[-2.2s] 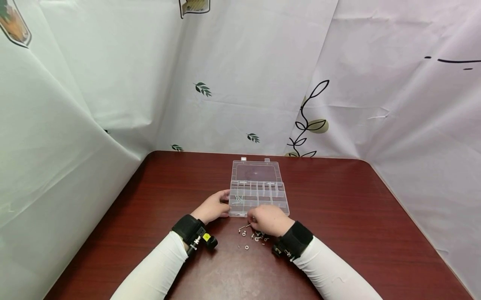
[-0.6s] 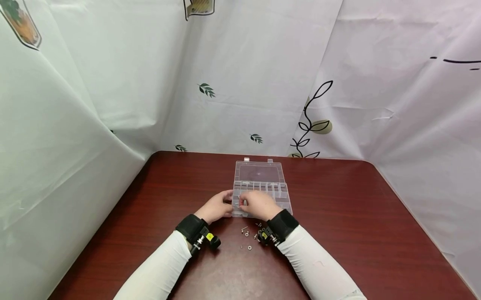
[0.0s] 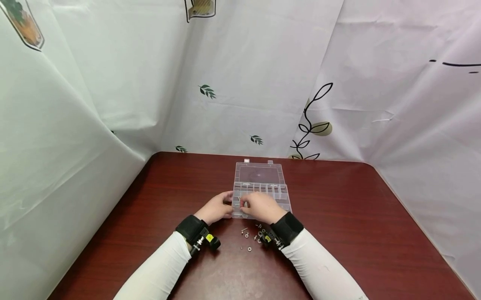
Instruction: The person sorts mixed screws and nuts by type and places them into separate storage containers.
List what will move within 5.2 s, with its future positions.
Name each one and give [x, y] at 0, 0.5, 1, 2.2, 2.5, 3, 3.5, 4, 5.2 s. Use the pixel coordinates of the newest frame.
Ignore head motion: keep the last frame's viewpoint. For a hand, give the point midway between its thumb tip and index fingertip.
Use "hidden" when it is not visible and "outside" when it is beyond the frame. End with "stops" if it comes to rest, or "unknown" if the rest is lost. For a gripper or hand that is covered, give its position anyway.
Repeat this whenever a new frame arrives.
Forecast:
long silver screw: [245, 229] [245, 229] [245, 229] [246, 211] [243, 200] [240, 206] [240, 207] hidden hidden
right hand: [242, 212] [244, 223] [249, 231] [250, 215] [246, 202] [245, 209] [243, 209] [246, 212] [265, 242]

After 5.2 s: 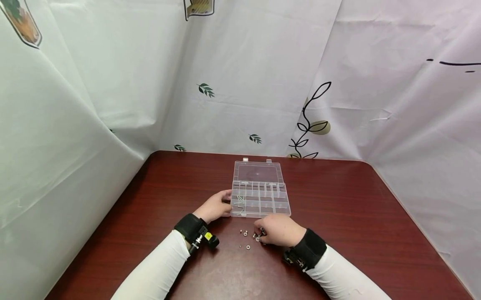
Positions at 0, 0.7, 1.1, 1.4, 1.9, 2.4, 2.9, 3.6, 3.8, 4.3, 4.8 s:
medium silver screw: hidden [260, 236] [260, 234] [261, 231] [258, 203] [251, 192] [251, 198] hidden hidden hidden hidden
right hand: [263, 240] [266, 240] [267, 239] [268, 236] [262, 206] [255, 193] [255, 199] [252, 200] [253, 204] [257, 236] [257, 238]

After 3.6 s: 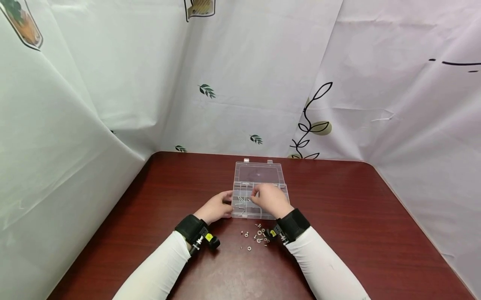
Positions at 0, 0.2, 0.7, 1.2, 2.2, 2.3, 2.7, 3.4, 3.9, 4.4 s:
medium silver screw: [255, 238] [255, 238] [255, 238] [253, 236] [255, 211] [255, 204] [254, 194] [253, 198] hidden hidden
right hand: [253, 201] [254, 205] [258, 237] [258, 240] [258, 212] [258, 206] [257, 196] [255, 201] [256, 201] [261, 226]

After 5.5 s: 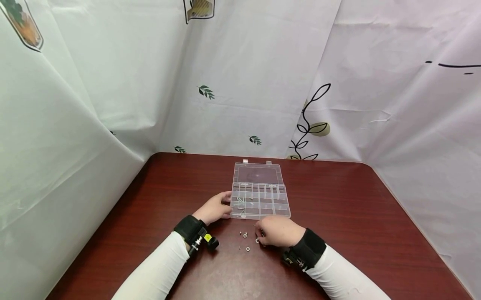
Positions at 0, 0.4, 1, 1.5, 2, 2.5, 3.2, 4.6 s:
medium silver screw: [258, 238] [258, 228] [255, 197] [254, 199] hidden hidden hidden hidden
medium silver screw: hidden hidden hidden hidden hidden hidden [262, 234] [261, 216]
right hand: [264, 240] [263, 231] [258, 198] [256, 201] [255, 200] [261, 218] [267, 239] [266, 218]

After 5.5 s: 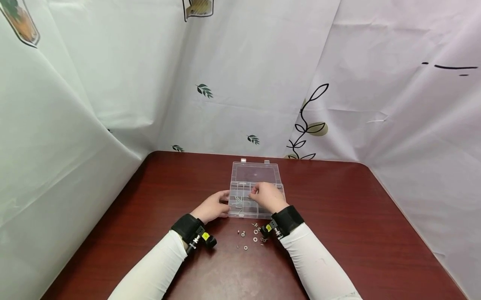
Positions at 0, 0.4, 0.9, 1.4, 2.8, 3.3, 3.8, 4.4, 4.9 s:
small silver screw: [256, 225] [256, 225] [256, 225] [256, 224] [255, 204] [254, 198] hidden hidden hidden
right hand: [253, 198] [252, 198] [251, 215] [259, 225] [257, 207] [256, 200] [257, 200] [261, 214] [273, 241]

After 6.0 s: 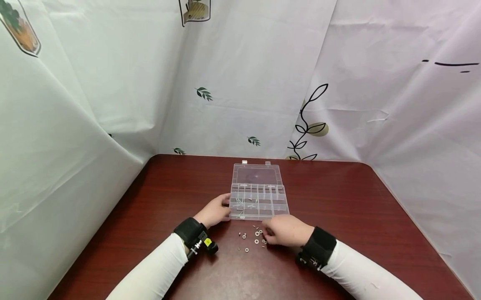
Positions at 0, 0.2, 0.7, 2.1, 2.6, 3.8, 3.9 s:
small silver screw: [263, 233] [260, 223] [250, 208] hidden hidden hidden hidden
small silver screw: hidden hidden hidden hidden [262, 247] [254, 214] [252, 212]
right hand: [271, 238] [266, 228] [253, 211] [263, 239] [267, 252] [257, 218] [255, 215]

